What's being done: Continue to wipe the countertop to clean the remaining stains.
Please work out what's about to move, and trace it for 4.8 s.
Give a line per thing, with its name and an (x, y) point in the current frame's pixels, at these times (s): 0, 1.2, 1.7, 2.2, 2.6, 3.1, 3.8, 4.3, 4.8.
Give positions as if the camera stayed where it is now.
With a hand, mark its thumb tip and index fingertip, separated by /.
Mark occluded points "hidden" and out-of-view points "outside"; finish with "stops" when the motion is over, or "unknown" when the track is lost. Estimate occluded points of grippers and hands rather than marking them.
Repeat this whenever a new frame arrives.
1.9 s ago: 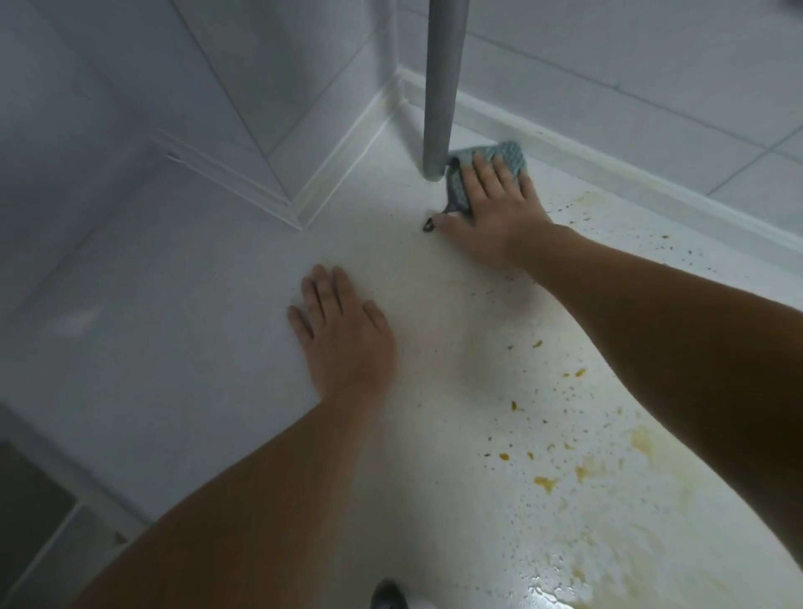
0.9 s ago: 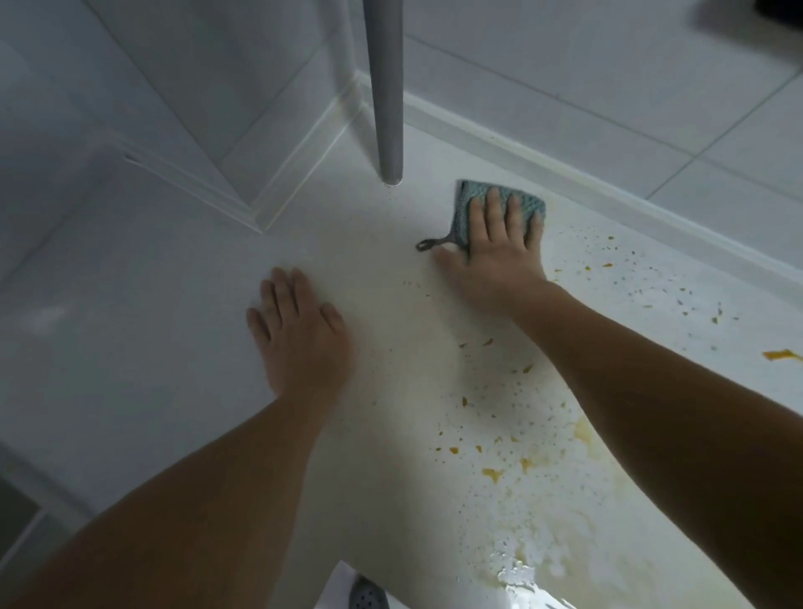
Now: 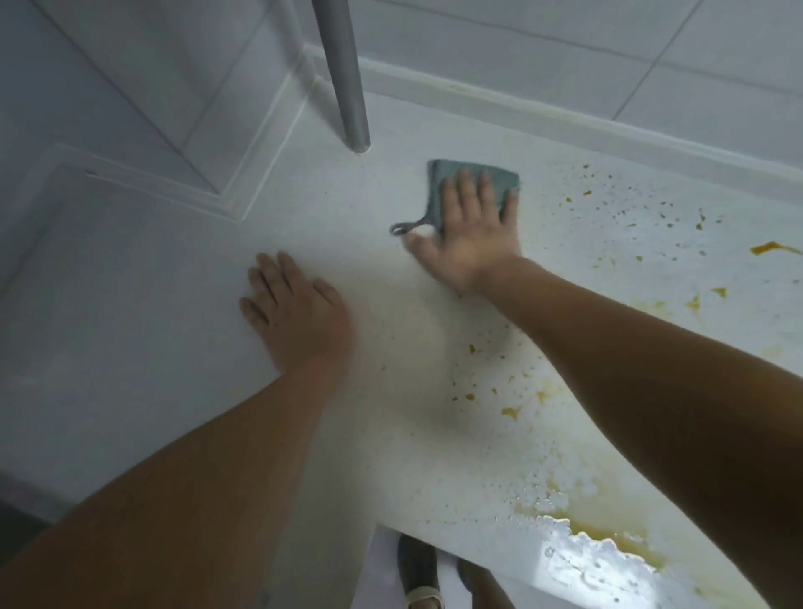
blue-green cleaning cloth with loop: (473, 195) (408, 260) (423, 295) (415, 344) (398, 435) (474, 423) (546, 353) (550, 222) (563, 177)
left hand: (312, 286)/(276, 260) (298, 280)/(276, 258) (299, 336)/(291, 300) (305, 406)/(300, 358) (326, 412)/(319, 364) (334, 398)/(315, 357) (469, 266)/(443, 236) (501, 273)/(467, 229) (492, 267)/(471, 226)
right hand: (407, 229)/(450, 177) (369, 294)/(389, 237) (371, 334)/(402, 270) (365, 385)/(391, 315) (355, 496)/(375, 406) (422, 474)/(452, 389) (489, 382)/(523, 322) (516, 247)/(532, 197) (525, 200)/(542, 158)

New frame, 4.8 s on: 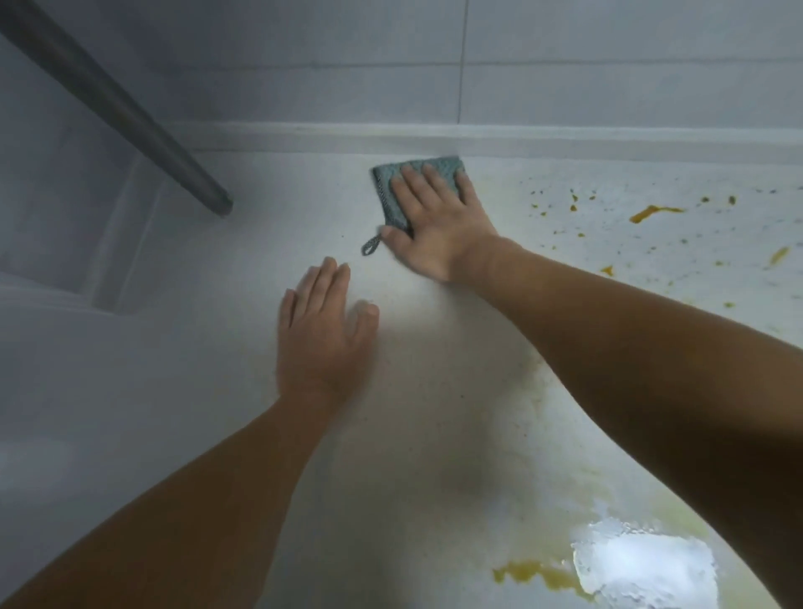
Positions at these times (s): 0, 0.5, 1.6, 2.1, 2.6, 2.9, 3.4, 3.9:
blue-green cleaning cloth with loop: (420, 191) (398, 210) (464, 269) (476, 354) (466, 424) (655, 353) (561, 488) outside
left hand: (362, 302)/(340, 262) (365, 305)/(338, 264) (370, 303)/(327, 263) (371, 308)/(338, 270) (432, 481)/(408, 412) (431, 490)/(406, 415) (417, 494)/(398, 418) (383, 507)/(377, 449)
right hand: (383, 224)/(400, 176) (359, 246)/(370, 193) (424, 315)/(438, 250) (434, 410)/(446, 333) (430, 487)/(433, 400) (588, 374)/(629, 317) (511, 534)/(530, 441) outside/(458, 575)

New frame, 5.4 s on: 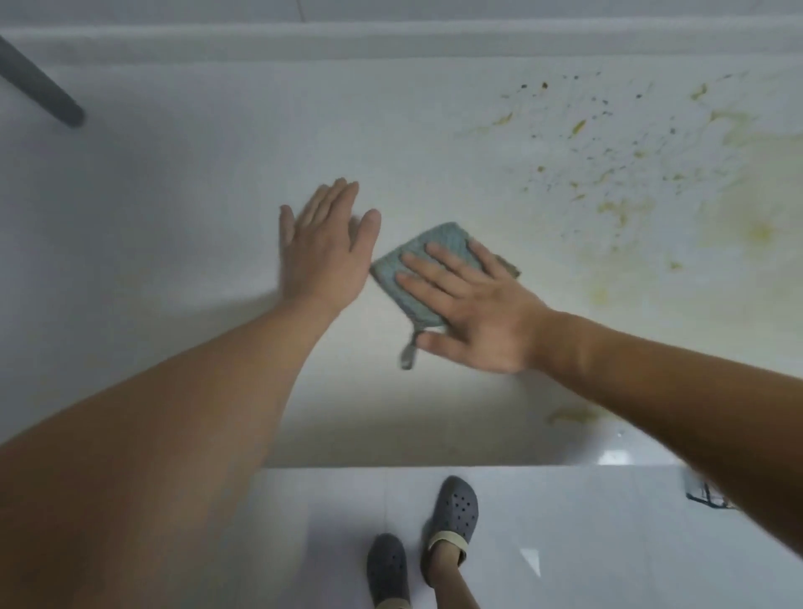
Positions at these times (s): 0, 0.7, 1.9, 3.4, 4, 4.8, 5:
blue-green cleaning cloth with loop: (438, 271) (482, 91) (484, 183) (673, 219) (603, 363) (724, 336) (757, 251)
left hand: (369, 214)/(351, 185) (371, 217)/(335, 186) (367, 225)/(336, 186) (454, 241)/(421, 201) (464, 282)/(449, 238) (604, 245)/(571, 201) (598, 242)/(557, 198)
right hand: (416, 333)/(404, 265) (428, 113)/(456, 77) (451, 235)/(452, 178) (604, 222)/(643, 194) (531, 391)/(572, 328) (674, 374)/(689, 308) (681, 256)/(717, 221)

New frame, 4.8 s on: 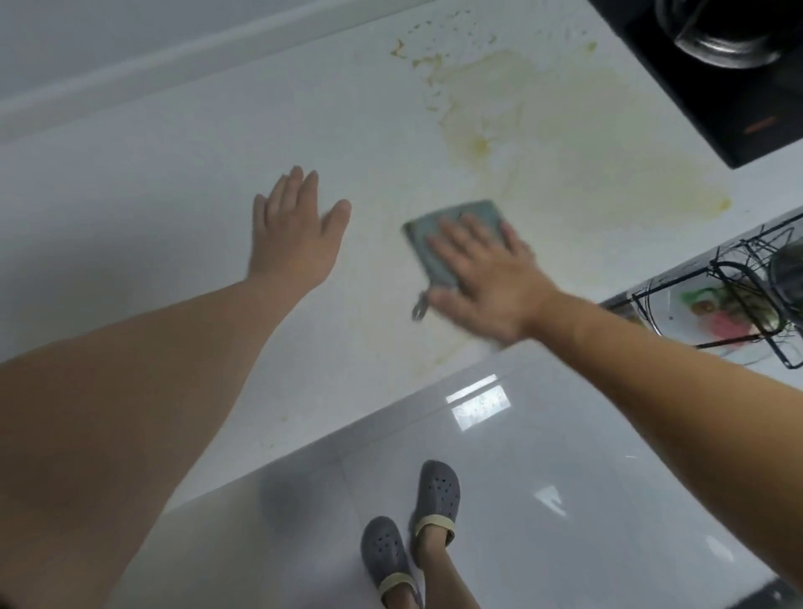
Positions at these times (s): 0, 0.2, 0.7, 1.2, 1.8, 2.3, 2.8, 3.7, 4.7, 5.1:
blue-green cleaning cloth with loop: (458, 241) (467, 161) (336, 105) (312, 66) (414, 23) (373, 36) (422, 52) (445, 242) (571, 229) (556, 122)
left hand: (340, 204)/(310, 176) (337, 203)/(298, 178) (338, 202)/(297, 169) (337, 206)/(297, 174) (340, 212)/(298, 178) (338, 213)/(296, 179) (335, 215)/(301, 176) (341, 204)/(301, 176) (479, 177)/(441, 151) (416, 115)/(374, 98)
right hand: (429, 289)/(434, 228) (409, 189)/(437, 148) (309, 140)/(312, 103) (296, 92)/(289, 70) (365, 36)/(399, 15) (345, 55)/(349, 32) (403, 82)/(401, 48) (434, 302)/(414, 248) (533, 286)/(532, 219) (507, 163)/(519, 117)

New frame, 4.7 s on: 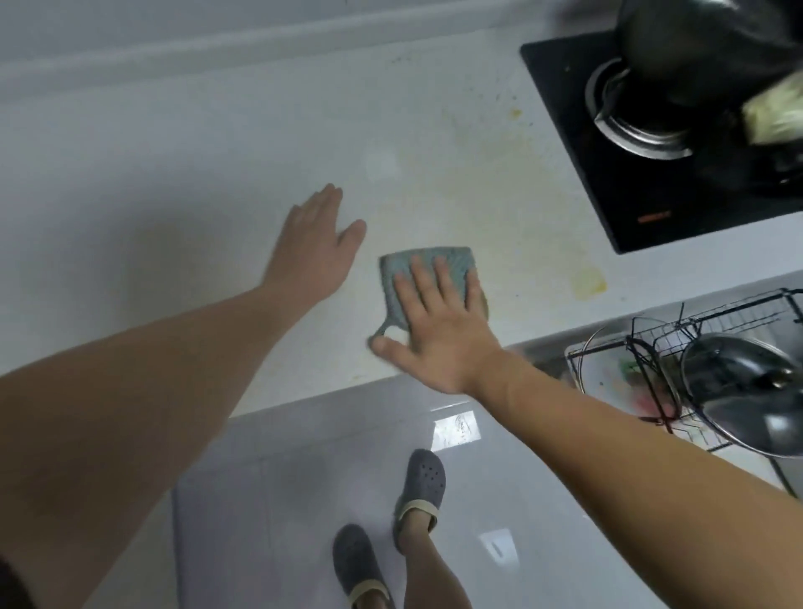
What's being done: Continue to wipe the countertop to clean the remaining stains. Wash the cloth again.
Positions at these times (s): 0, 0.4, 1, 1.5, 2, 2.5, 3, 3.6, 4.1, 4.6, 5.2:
blue-green cleaning cloth with loop: (430, 285) (451, 180) (359, 83) (481, 46) (455, 115) (437, 182) (493, 224) (553, 277) (319, 328) outside outside
left hand: (356, 220)/(333, 188) (324, 150)/(292, 127) (323, 152)/(299, 124) (323, 153)/(301, 124) (328, 159)/(315, 127) (330, 156)/(317, 129) (407, 231)/(409, 189) (421, 239)/(425, 198) (284, 265)/(288, 247) outside unknown
right hand: (376, 334)/(403, 268) (392, 211)/(425, 168) (330, 115)/(333, 81) (424, 53)/(462, 39) (413, 144)/(437, 108) (407, 223)/(419, 174) (464, 260)/(476, 212) (522, 295)/(532, 260) (323, 336)/(303, 321) outside outside

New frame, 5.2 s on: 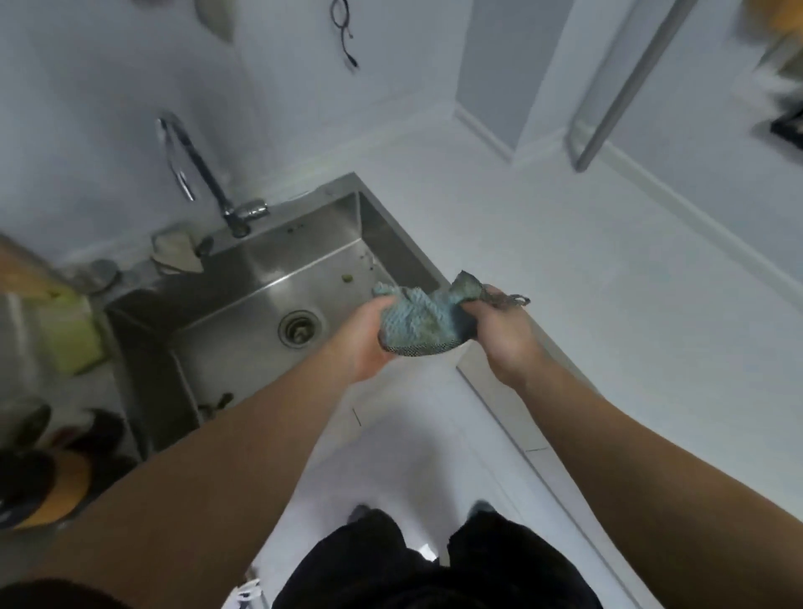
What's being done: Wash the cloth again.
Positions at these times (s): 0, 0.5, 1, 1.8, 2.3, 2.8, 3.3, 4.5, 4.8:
blue-green cleaning cloth with loop: (427, 319) (281, 309) (254, 281) (247, 270) (248, 276) (247, 284) (247, 289) (249, 290) (244, 281)
left hand: (403, 303)/(420, 306) (267, 286)/(275, 297) (242, 274)/(246, 276) (223, 265)/(236, 266) (232, 270)/(235, 271) (223, 277)/(235, 278) (229, 283)/(232, 281) (234, 286)/(242, 281) (224, 275)/(228, 269)
right hand: (464, 307)/(457, 305) (299, 237)/(300, 251) (260, 200)/(269, 211) (242, 234)/(250, 244) (234, 261)/(237, 270) (240, 261)/(235, 273) (241, 274)/(237, 293) (242, 273)/(240, 288) (229, 272)/(225, 288)

